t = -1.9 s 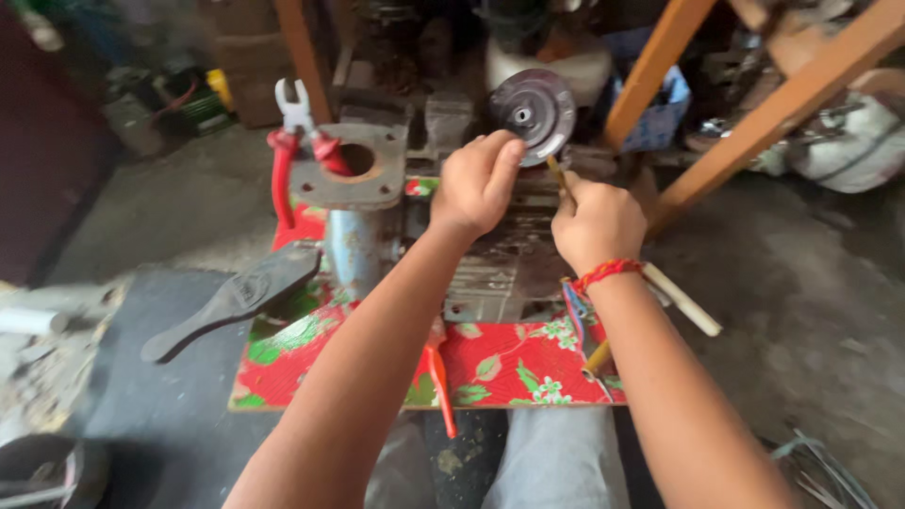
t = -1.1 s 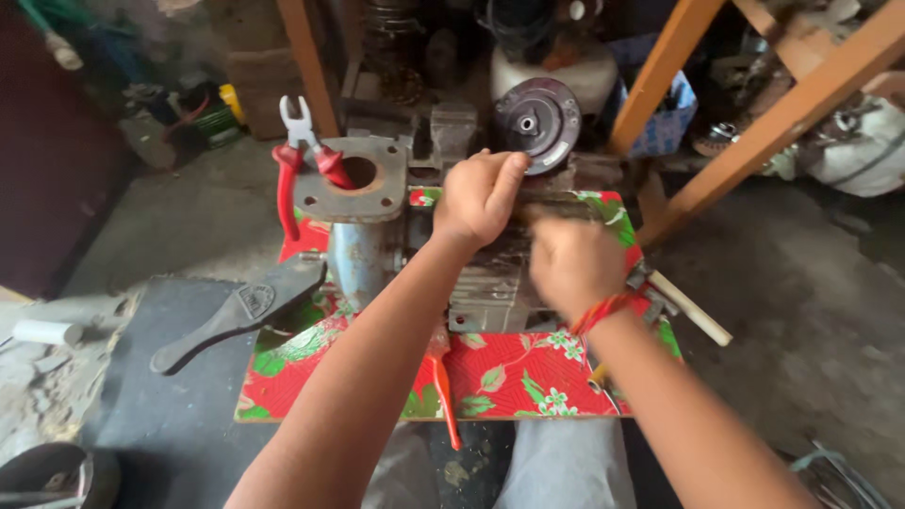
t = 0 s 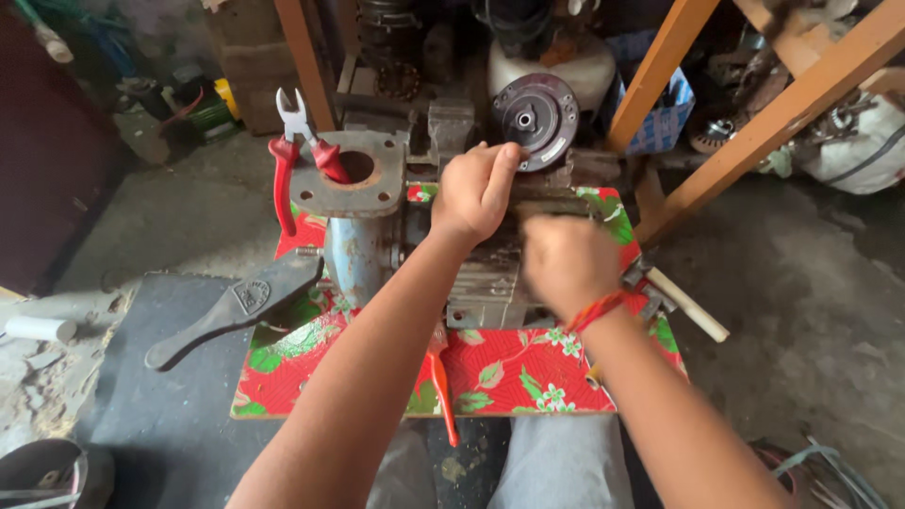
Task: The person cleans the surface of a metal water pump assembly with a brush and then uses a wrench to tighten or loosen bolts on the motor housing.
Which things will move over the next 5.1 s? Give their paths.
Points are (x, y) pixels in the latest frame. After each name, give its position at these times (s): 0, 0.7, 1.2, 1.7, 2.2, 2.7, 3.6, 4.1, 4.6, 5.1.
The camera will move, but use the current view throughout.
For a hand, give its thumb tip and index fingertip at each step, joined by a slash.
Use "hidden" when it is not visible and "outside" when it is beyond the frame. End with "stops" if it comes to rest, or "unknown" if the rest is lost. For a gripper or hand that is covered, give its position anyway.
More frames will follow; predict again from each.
thin yellowish scraper blade: (523, 216) (559, 191) (552, 186) (554, 191) (516, 214) (517, 211) (549, 194) (623, 197) (532, 182) hidden
left hand: (512, 146)/(528, 156) (506, 147)/(513, 164) (491, 142)/(507, 154) (499, 145)/(512, 156) (504, 144)/(512, 157) (502, 143)/(512, 156) (497, 145)/(507, 161) (507, 146)/(514, 159) (522, 176)/(512, 180) (262, 339)/(231, 287)
right hand: (535, 233)/(537, 242) (565, 217)/(553, 199) (551, 218)/(549, 211) (561, 212)/(558, 201) (533, 233)/(527, 231) (532, 236)/(528, 232) (561, 218)/(554, 211) (616, 204)/(635, 194) (528, 180)/(531, 179) (530, 175)/(532, 175)

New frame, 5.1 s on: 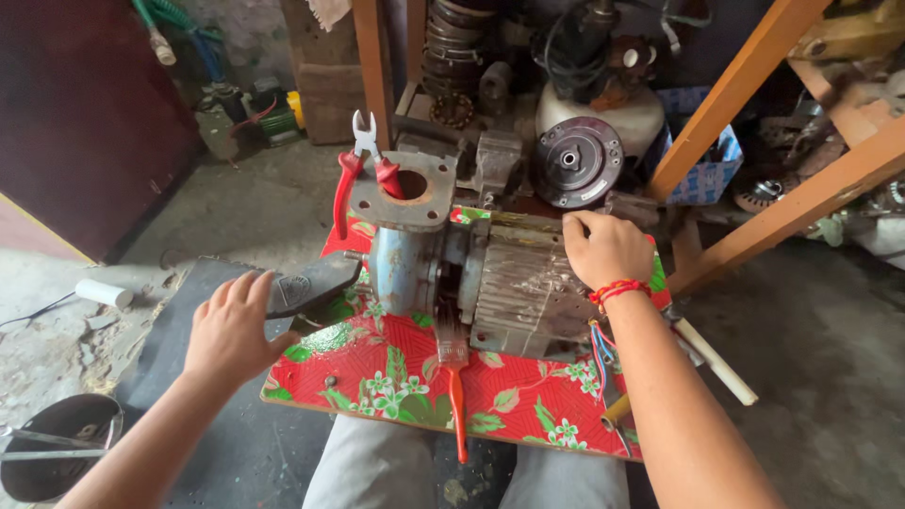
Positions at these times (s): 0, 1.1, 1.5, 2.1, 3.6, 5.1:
black wire brush: (293, 291) (548, 262) (463, 267) (564, 290) (578, 284) (549, 217)
left hand: (294, 337)/(274, 284) (548, 299)/(504, 232) (456, 306)/(420, 258) (577, 326)/(523, 296) (489, 186)/(475, 157) (492, 179)/(461, 159)
right hand: (570, 217)/(571, 217) (674, 203)/(636, 197) (661, 215)/(631, 212) (666, 230)/(644, 225) (581, 324)/(570, 270) (544, 230)/(555, 202)

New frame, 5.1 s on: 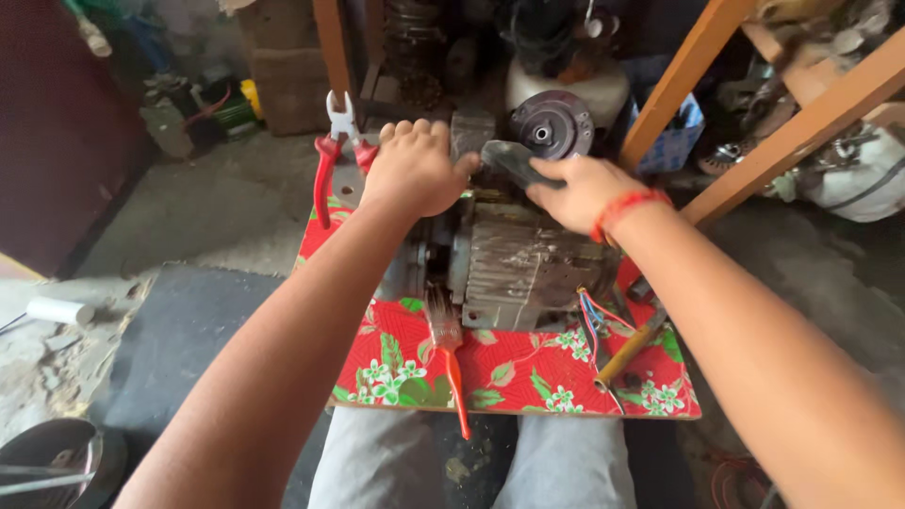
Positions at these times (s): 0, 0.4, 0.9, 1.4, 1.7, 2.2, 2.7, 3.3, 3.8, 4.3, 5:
black wire brush: (537, 173) (558, 186) (568, 178) (563, 163) (572, 161) (616, 256) (588, 165) (614, 210) (613, 232) (565, 150) (580, 154)
left hand: (477, 138)/(443, 120) (472, 147)/(441, 148) (468, 137)/(444, 143) (478, 141)/(447, 141) (478, 146)/(445, 145) (480, 148)/(443, 143) (463, 162)/(438, 148) (478, 169)/(451, 150) (485, 172)/(454, 146) (480, 158)/(452, 151) (463, 134)/(452, 129)
right hand: (532, 187)/(541, 159) (558, 213)/(557, 174) (565, 204)/(566, 167) (574, 171)/(580, 153) (581, 181)/(589, 156) (599, 294)/(610, 239) (575, 186)/(590, 144) (599, 251)/(616, 202) (598, 261)/(613, 210) (564, 178)/(577, 140) (570, 172)/(576, 140)

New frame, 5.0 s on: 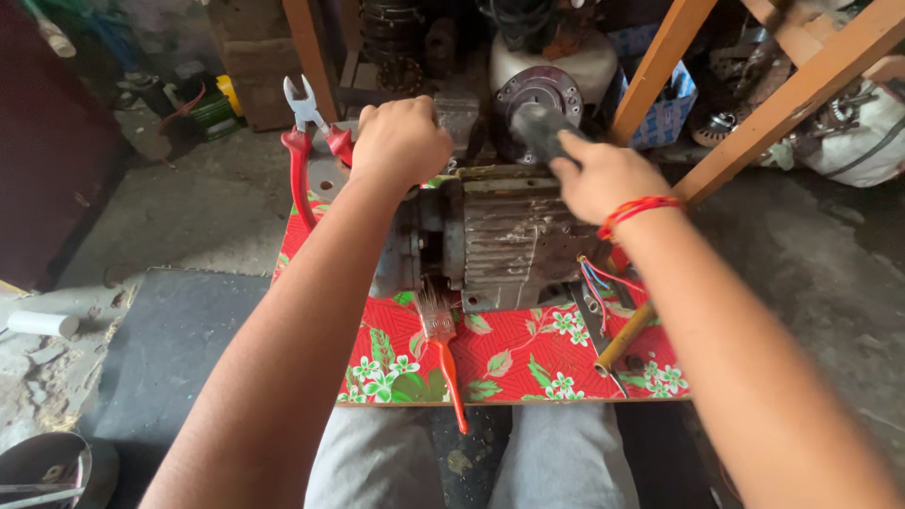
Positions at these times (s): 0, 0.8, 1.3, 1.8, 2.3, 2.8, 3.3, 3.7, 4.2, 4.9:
black wire brush: (557, 144) (586, 142) (493, 147) (594, 189) (633, 195) (569, 202) (560, 204) (647, 214) (544, 209) (597, 209)
left hand: (437, 129)/(425, 126) (434, 133)/(418, 115) (429, 122)/(414, 101) (430, 132)/(410, 108) (431, 129)/(413, 107) (445, 126)/(421, 107) (450, 138)/(423, 120) (447, 140)/(423, 127) (445, 140)/(428, 124) (439, 152)/(420, 122)
right hand: (547, 163)/(552, 130) (577, 163)/(589, 131) (497, 182)/(497, 136) (593, 226)/(586, 177) (641, 258)/(627, 176) (624, 224)/(608, 183) (618, 197)/(606, 180) (658, 252)/(674, 195) (552, 204)/(601, 203) (600, 206)/(642, 202)

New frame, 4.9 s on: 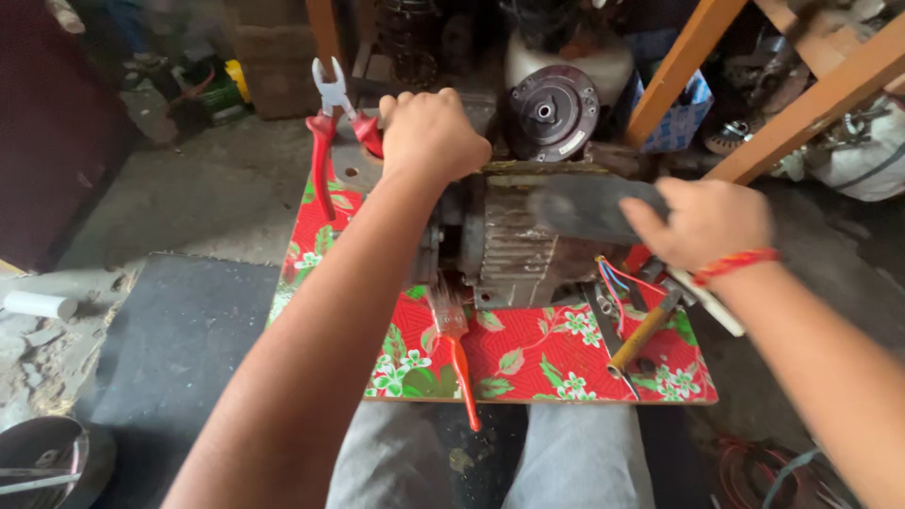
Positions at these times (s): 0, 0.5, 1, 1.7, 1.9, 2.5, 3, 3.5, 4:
black wire brush: (619, 209) (617, 203) (598, 205) (666, 214) (594, 205) (571, 206) (567, 206) (593, 208) (613, 203)
left hand: (462, 145)/(443, 114) (461, 126)/(439, 113) (457, 110)/(434, 103) (519, 171)/(455, 146) (525, 174)/(461, 148) (503, 206)/(481, 172) (497, 204)/(483, 169) (490, 111)/(455, 125) (463, 128)/(436, 125)
right hand: (624, 206)/(666, 204) (622, 203)/(658, 205) (609, 205)/(652, 211) (665, 208)/(696, 207) (597, 203)/(639, 209) (615, 212)/(648, 212) (738, 192)/(684, 201) (737, 166)/(704, 197) (760, 165)/(730, 193)

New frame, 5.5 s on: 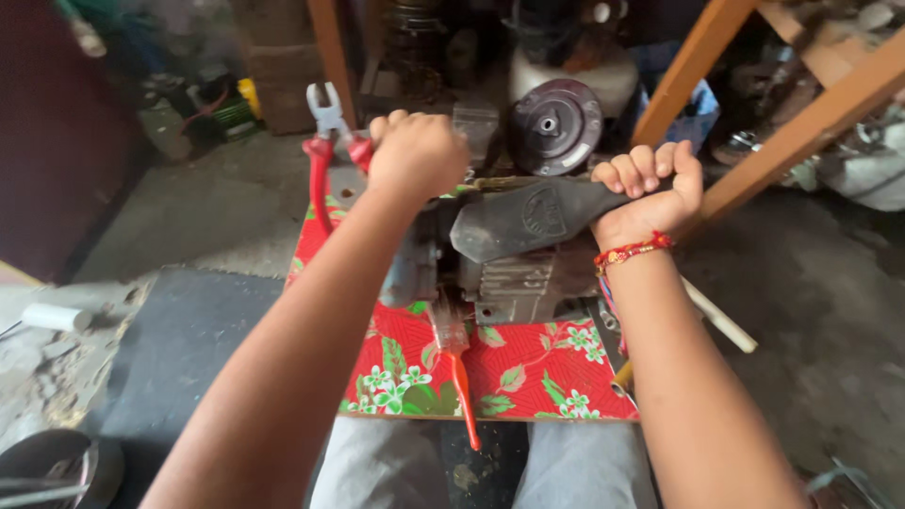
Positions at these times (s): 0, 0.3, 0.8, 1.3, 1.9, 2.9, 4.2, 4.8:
black wire brush: (563, 208) (650, 218) (667, 217) (712, 244) (765, 213) (666, 241) hidden hidden
silver wrench: hidden hidden hidden hidden hidden hidden (780, 237) (504, 200)
left hand: (460, 145)/(440, 150) (455, 135)/(432, 141) (459, 135)/(437, 143) (452, 130)/(427, 131) (457, 140)/(430, 138) (460, 146)/(430, 147) (459, 141)/(431, 139) (450, 140)/(433, 135)
right hand: (690, 149)/(670, 187) (793, 174)/(758, 208) (814, 186)/(777, 215) (851, 231)/(817, 256) (868, 174)/(843, 199) (657, 166)/(674, 162) (854, 239)/(833, 254) (601, 85)/(568, 122)

